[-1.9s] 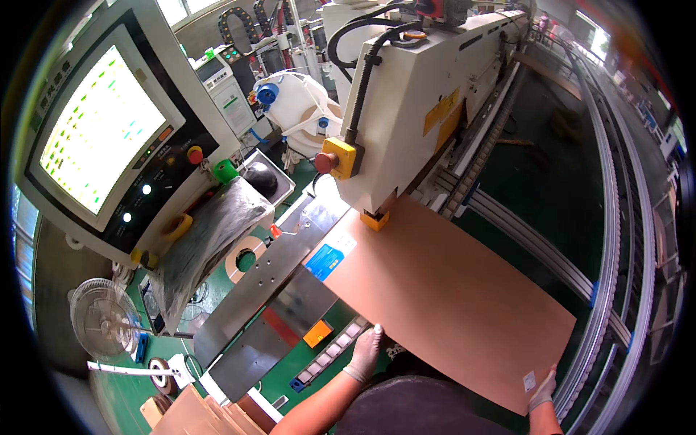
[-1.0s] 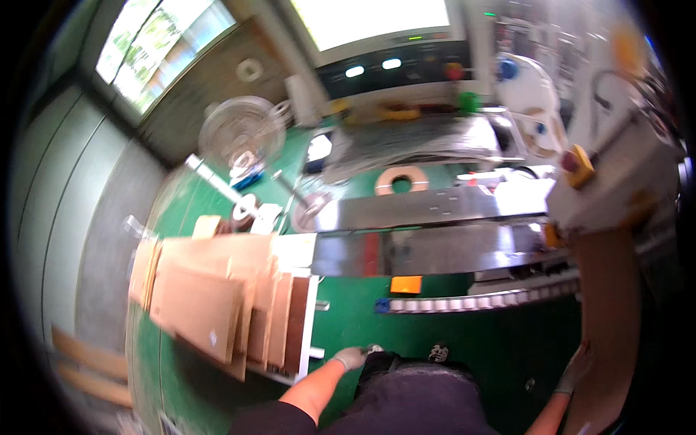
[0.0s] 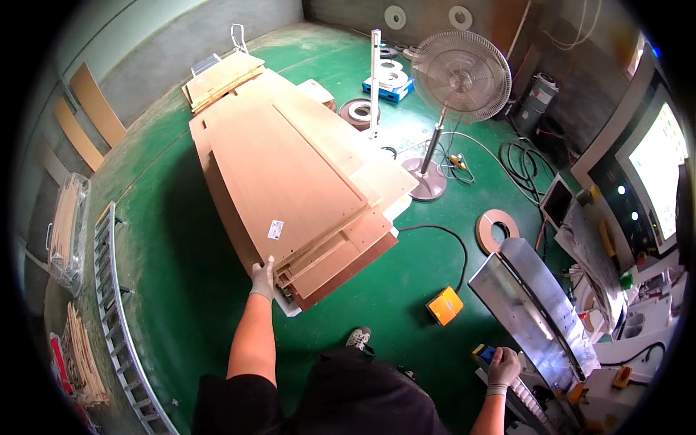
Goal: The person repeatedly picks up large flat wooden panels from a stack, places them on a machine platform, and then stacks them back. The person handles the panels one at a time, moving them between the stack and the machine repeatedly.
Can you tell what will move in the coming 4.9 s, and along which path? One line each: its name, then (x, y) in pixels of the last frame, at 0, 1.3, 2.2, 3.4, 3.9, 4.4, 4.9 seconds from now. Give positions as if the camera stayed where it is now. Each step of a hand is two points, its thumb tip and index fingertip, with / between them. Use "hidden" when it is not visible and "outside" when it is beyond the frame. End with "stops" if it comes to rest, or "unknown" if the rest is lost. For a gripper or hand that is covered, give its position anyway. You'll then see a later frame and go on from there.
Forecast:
large grooved wooden panel: (283, 179) (331, 227) (477, 349) (521, 427) outside outside hidden
left hand: (268, 254)/(269, 261) (340, 311)/(350, 312) (383, 311)/(396, 314) (489, 375)/(478, 386) (512, 402)/(500, 408) (462, 392)/(463, 385) (395, 336)/(383, 331)
right hand: (500, 347)/(501, 352) (381, 288)/(376, 285) outside outside outside outside (534, 423)/(537, 417)

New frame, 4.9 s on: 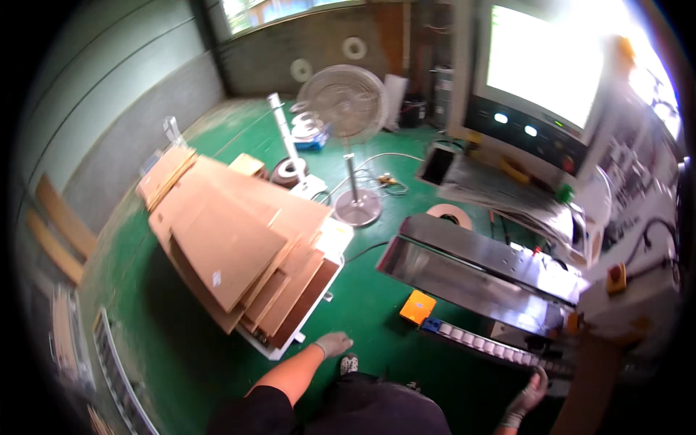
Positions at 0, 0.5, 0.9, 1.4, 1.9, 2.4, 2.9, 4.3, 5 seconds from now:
long wooden panel with white label: (223, 241) (223, 241) (211, 241) (232, 268) (243, 270) (307, 260) (434, 348) (561, 391) (557, 414)
left hand: (352, 342)/(344, 342) (227, 320)/(237, 323) (238, 305)/(241, 308) (303, 360)/(311, 361) (215, 302)/(229, 299) (265, 307)/(282, 307) (360, 352)/(369, 357) (468, 355)/(465, 369) (503, 358)/(498, 369)
right hand: (537, 374)/(538, 367) (435, 324)/(442, 317) (439, 316)/(443, 313) (327, 316)/(331, 313) (335, 308)/(333, 306) (421, 317)/(419, 324) outside outside outside

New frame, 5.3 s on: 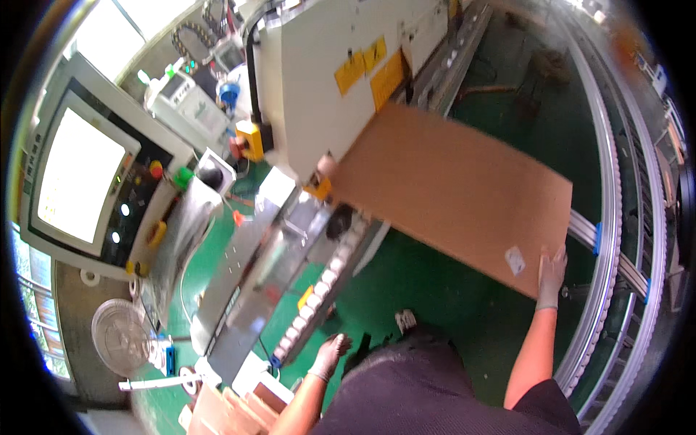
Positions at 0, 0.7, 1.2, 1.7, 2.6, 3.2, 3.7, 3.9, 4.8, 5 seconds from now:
long wooden panel with white label: (457, 196) outside stops
wide wooden panel with drilled holes: outside outside outside outside outside outside (215, 417) (223, 396) (271, 329) (272, 314)
left hand: (341, 337)/(344, 335) (331, 392)/(333, 388) outside outside outside/(322, 432) outside outside/(298, 424) (302, 427)/(306, 409) (296, 422)/(299, 408) (313, 410)/(320, 405)
right hand: (547, 249)/(562, 243) (349, 328)/(342, 317) (287, 335)/(286, 328) (290, 327)/(294, 319) outside/(296, 434) (300, 386)/(307, 375) (362, 333)/(364, 329) (390, 319)/(381, 318) (392, 285)/(381, 288) (415, 253)/(402, 253)

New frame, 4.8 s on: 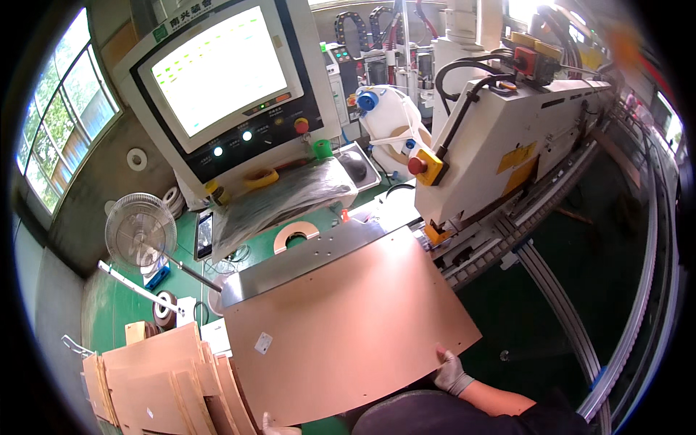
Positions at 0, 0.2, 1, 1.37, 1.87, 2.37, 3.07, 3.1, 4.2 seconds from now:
wide wooden panel with drilled holes: (348, 332) (368, 320) (438, 288) (486, 265) (525, 246) (522, 243) hidden hidden hidden
small wooden panel with white label: (149, 400) (149, 400) (149, 400) (149, 400) (149, 400) (149, 400) (168, 409) (169, 409) (199, 424)
left hand: (266, 414)/(276, 403) (294, 413)/(305, 412) (375, 415)/(375, 404) (334, 408)/(330, 408) (311, 396)/(309, 394) outside (191, 425)/outside (192, 424)/outside outside
right hand: (438, 344)/(425, 343) (468, 328)/(456, 323) (448, 339)/(434, 336) (461, 323)/(456, 319) (461, 313)/(454, 313) (369, 388)/(369, 392) (391, 394)/(394, 392) (393, 395)/(396, 393) (281, 415)/(285, 412)

